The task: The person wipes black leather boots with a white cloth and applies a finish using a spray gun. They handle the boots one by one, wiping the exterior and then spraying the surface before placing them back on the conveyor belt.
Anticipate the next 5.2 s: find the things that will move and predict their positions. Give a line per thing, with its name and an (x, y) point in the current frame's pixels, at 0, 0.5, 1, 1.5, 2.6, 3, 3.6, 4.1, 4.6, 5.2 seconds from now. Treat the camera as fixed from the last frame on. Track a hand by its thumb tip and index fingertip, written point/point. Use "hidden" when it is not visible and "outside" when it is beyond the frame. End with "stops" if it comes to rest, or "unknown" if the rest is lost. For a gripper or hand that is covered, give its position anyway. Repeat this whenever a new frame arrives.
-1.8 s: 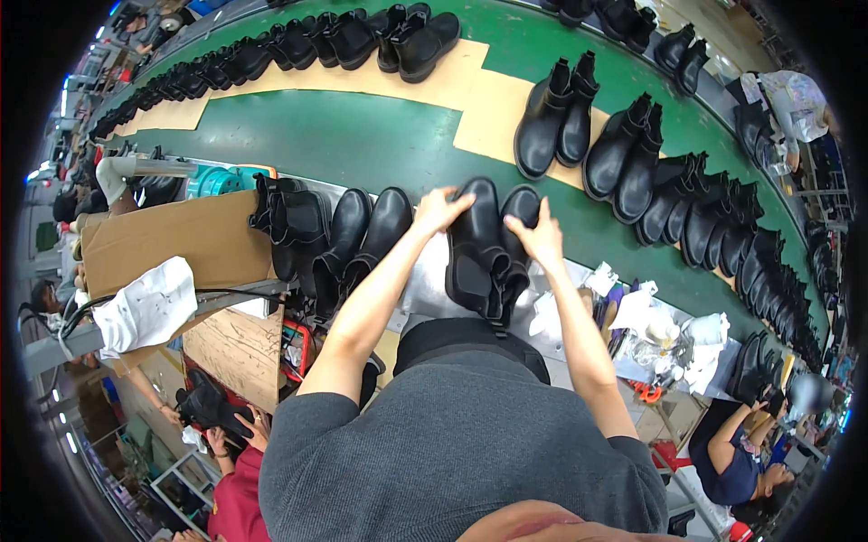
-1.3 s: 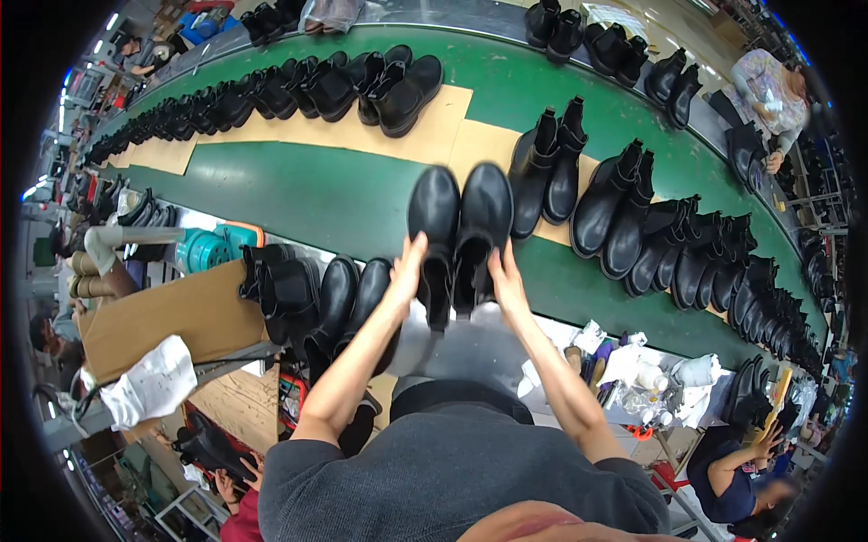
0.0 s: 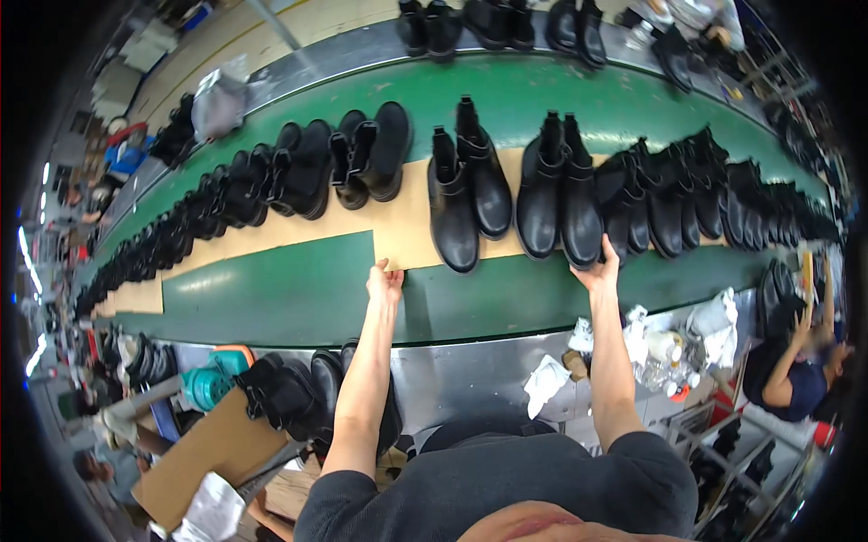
pair of black ankle boots: (372, 156) (376, 150) (366, 150) (372, 156) (356, 171) stops
tan cardboard sheet: (423, 224) (417, 224) (450, 192) (481, 179) (468, 179) stops
left hand: (382, 256)/(384, 258) (381, 194)/(373, 160) (348, 158)/(335, 142) (364, 181)/(349, 175) (413, 263)/(386, 237) (425, 262)/(398, 236) (425, 264)/(401, 239) (428, 266)/(404, 243) (431, 271)/(405, 246) (433, 221)/(417, 193)
right hand: (604, 233)/(584, 231) (555, 253)/(550, 244) (523, 213)/(519, 203) (525, 203)/(523, 194) (676, 220)/(665, 237) (679, 223)/(667, 238) (696, 228)/(675, 236) (675, 216)/(679, 227) (658, 210)/(650, 209) (660, 196)/(646, 201)

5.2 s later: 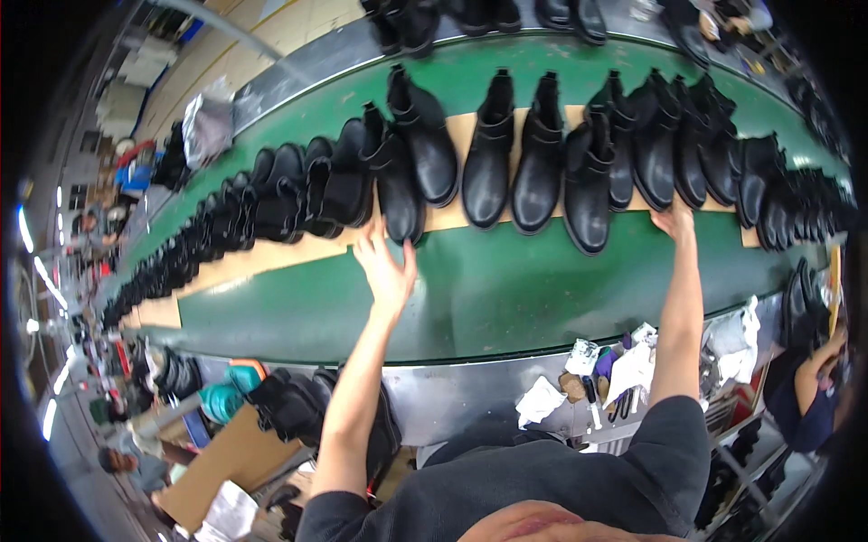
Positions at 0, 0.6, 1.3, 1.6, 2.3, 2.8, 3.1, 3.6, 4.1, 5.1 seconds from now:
black leather ankle boot (left foot): (425, 140) (403, 150) (425, 431) (432, 396) (432, 388) (443, 424) (410, 373) (408, 395) (398, 432) (401, 383)
black leather ankle boot (right foot): (393, 179) (385, 212) (439, 373) (444, 376) (462, 379) (471, 386) (440, 421) (470, 386) (495, 429) (441, 410)
left hand: (406, 246)/(383, 220) (384, 163)/(377, 142) (438, 438)/(435, 431) (407, 406)/(424, 401) (378, 404)/(417, 395) (360, 427)/(409, 403) (387, 407)/(431, 389) (388, 418)/(399, 388) (378, 432)/(414, 422) (373, 409)/(405, 390)
right hand: (673, 184)/(657, 190) (562, 326)/(562, 316) (468, 386)/(476, 351) (457, 399)/(466, 350) (469, 369)/(484, 356) (503, 395)/(476, 394) (510, 402)/(490, 371) (501, 386)/(497, 357) (520, 398)/(479, 405) (489, 392)/(473, 376)

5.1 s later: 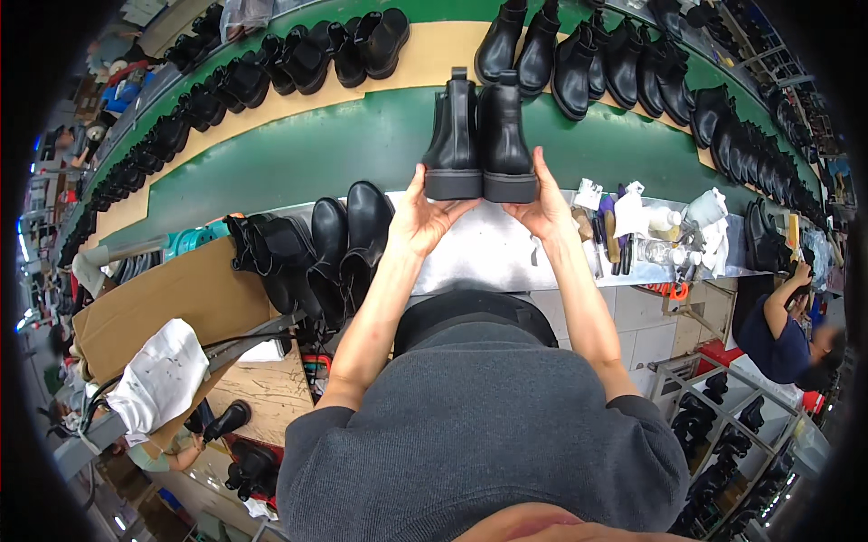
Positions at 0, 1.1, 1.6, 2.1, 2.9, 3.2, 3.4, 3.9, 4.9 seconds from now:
black leather ankle boot (left foot): (453, 142) (476, 223) (500, 254) (497, 257) (503, 258) (504, 254) (504, 262) (507, 265) (461, 216)
black leather ankle boot (right foot): (505, 142) (481, 165) stops
small brown cleaning block: (582, 221) (579, 218) (496, 182) (480, 196) (495, 193) (502, 199) (490, 201) (536, 210) (580, 220)
left hand: (419, 164)/(447, 165) (480, 225)/(451, 184) (508, 234)/(463, 184) (503, 244)/(459, 194) (512, 248)/(471, 193) (513, 244)/(473, 189) (509, 248)/(470, 197) (513, 254)/(489, 198) (427, 188)/(422, 172)
right hand: (539, 148)/(514, 157) (582, 221)/(588, 212) (488, 192)/(492, 163) (473, 203)/(475, 182) (486, 200)/(491, 179) (491, 205)/(498, 184) (484, 206)/(487, 185) (484, 216)/(477, 199) (577, 221)/(584, 216)

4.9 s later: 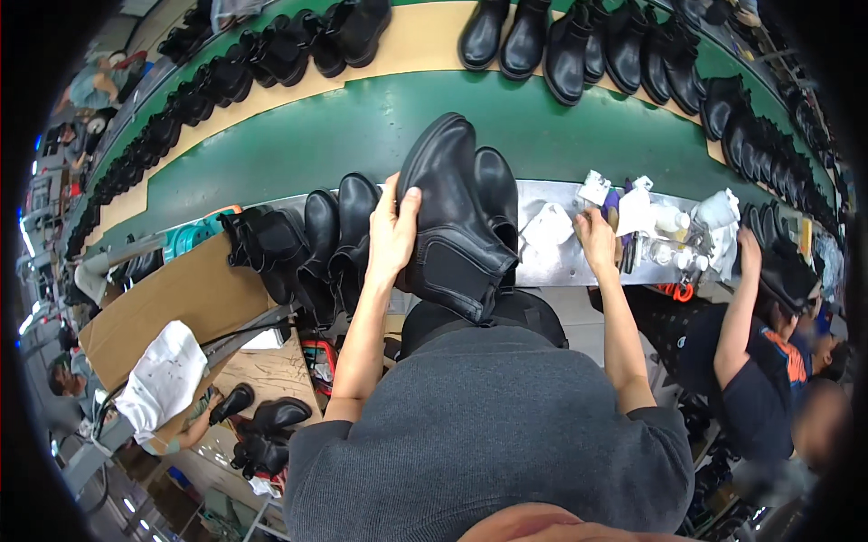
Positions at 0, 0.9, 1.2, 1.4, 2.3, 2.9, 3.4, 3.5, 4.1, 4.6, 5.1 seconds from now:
black leather ankle boot (left foot): (450, 217) (483, 253) (484, 250) (482, 250) (458, 232) (466, 222) (470, 222) (467, 218) (515, 227) (513, 252) (507, 256)
small brown cleaning block: (583, 217) (477, 223) (488, 208) (484, 213) (553, 218) (581, 221) stops
white cloth: (547, 230) (547, 230) (547, 230) (547, 230) (547, 230) (593, 226) (683, 274) (674, 287) (651, 284) (564, 234) (552, 230)
left hand: (415, 189)/(411, 169) (489, 262)/(462, 186) (490, 260)/(462, 186) (487, 261)/(461, 187) (411, 196)/(436, 198) (423, 185)/(443, 191) (430, 180)/(442, 187) (430, 179)/(445, 186) (520, 249)/(502, 189) (524, 265)/(510, 198) (513, 270)/(493, 204)
right hand: (580, 218)/(588, 212) (466, 225)/(473, 205) (478, 204)/(489, 188) (472, 216)/(481, 200) (558, 219)/(561, 204) (594, 234)/(596, 238) (695, 259)/(705, 256) (685, 264)/(689, 259) (655, 273)/(662, 259) (536, 205)/(554, 156) (521, 201)/(525, 162)

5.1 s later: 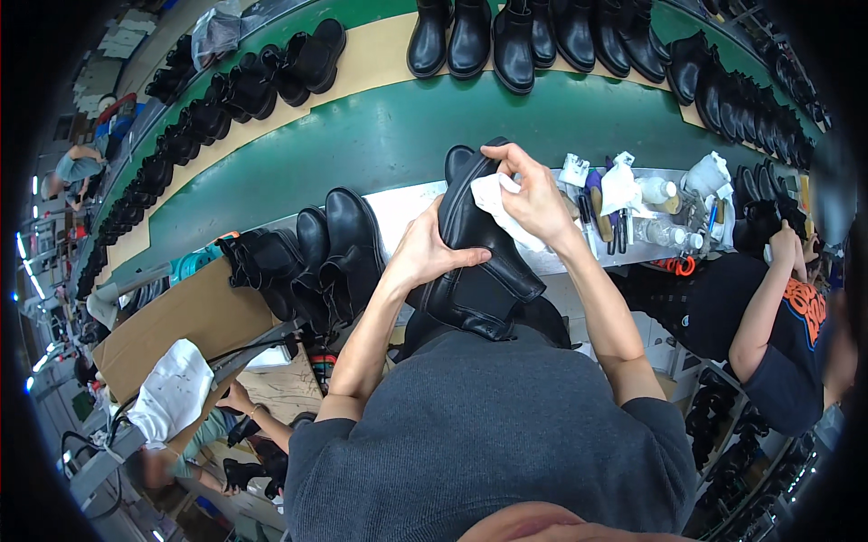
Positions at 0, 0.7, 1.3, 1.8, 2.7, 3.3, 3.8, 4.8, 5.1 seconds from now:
black leather ankle boot (left foot): (481, 244) (478, 250) (474, 250) (470, 248) (467, 239) (454, 233) (453, 224) (462, 221) (471, 217)
white cloth: (499, 203) (492, 209) (482, 207) (484, 215) (510, 235) (541, 239) stops
left hand: (487, 257)/(463, 196) (484, 260)/(464, 200) (480, 262)/(462, 202) (479, 262)/(459, 198) (473, 265)/(457, 206) (456, 255)/(440, 212) (454, 246)/(437, 204) (474, 232)/(459, 178) (481, 229)/(467, 173)
right hand: (486, 188)/(484, 149) (493, 196)/(476, 161) (483, 194)/(466, 159) (487, 205)/(481, 155) (504, 223)/(505, 171) (569, 203)/(589, 184) (633, 192)/(635, 176) (629, 165)/(629, 161) (636, 167)/(637, 162)

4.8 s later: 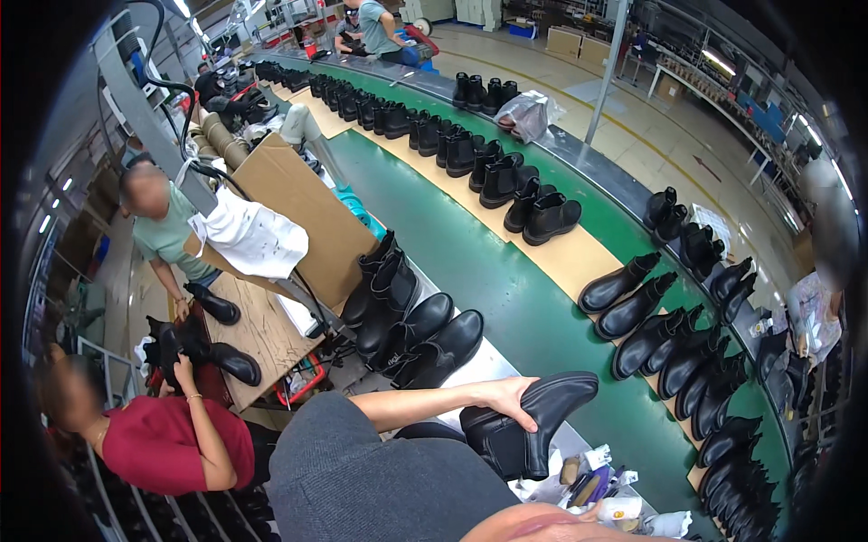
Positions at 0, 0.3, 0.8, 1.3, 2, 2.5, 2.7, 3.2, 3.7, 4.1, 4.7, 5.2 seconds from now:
black leather ankle boot (left foot): (532, 420) (538, 423) (526, 422) (530, 428) (532, 431) (483, 379) (502, 403) (553, 350) (526, 379) (493, 390) (500, 395) (515, 389)
black leather ankle boot (right foot): (567, 386) (567, 386) (567, 386) (567, 386) (567, 386) (567, 386) (549, 407) (590, 377) (570, 404) (531, 411) (564, 441) (612, 440)
white cloth: hidden hidden (646, 512) (585, 417) (554, 420) (601, 484) stops
left hand: (534, 432)/(555, 397) (538, 435)/(561, 399) (522, 426)/(535, 386) (527, 439)/(546, 394) (527, 441)/(546, 397) (498, 377)/(489, 344) (511, 387)/(500, 382) (536, 337)/(547, 359) (523, 361)/(528, 368) (530, 390)/(522, 336) (550, 378)/(539, 351) (541, 317)/(591, 341)
right hand: (630, 481)/(632, 479) (632, 485)/(636, 483) (640, 501)/(646, 496) (580, 402)/(590, 412) (562, 413)/(570, 413) (589, 454)/(594, 449) (553, 422)/(543, 425) (601, 382)/(576, 383) (580, 408)/(564, 399) (527, 386)/(570, 398) (574, 405)/(577, 399) (618, 413)/(596, 372)

